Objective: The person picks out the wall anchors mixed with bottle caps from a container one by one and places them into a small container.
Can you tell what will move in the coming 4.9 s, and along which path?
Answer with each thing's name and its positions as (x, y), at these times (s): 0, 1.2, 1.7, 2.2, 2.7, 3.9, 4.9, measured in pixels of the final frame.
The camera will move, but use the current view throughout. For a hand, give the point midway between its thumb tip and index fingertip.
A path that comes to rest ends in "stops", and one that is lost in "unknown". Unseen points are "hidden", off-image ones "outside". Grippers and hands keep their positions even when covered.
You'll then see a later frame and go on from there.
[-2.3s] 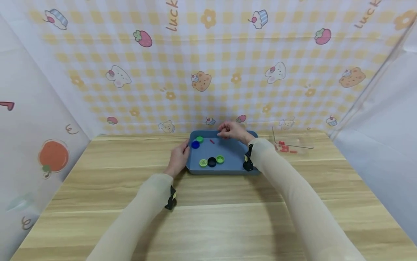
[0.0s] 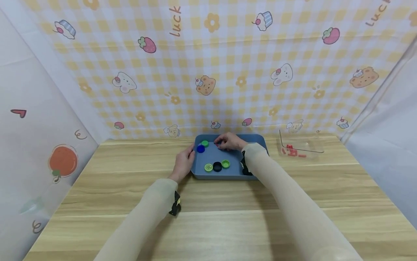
small red wall anchor: (216, 144) (217, 144) (219, 143) (223, 137) (232, 132) (277, 127) (291, 139)
right hand: (214, 146) (214, 147) (217, 145) (220, 140) (228, 134) (273, 129) (288, 141)

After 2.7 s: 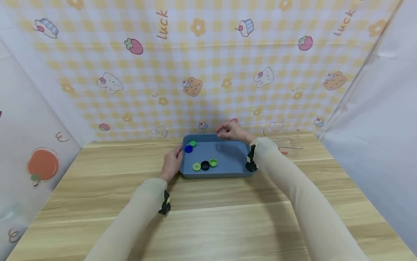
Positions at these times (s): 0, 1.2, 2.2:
small red wall anchor: (219, 131) (260, 127) (273, 137)
right hand: (215, 134) (257, 128) (270, 140)

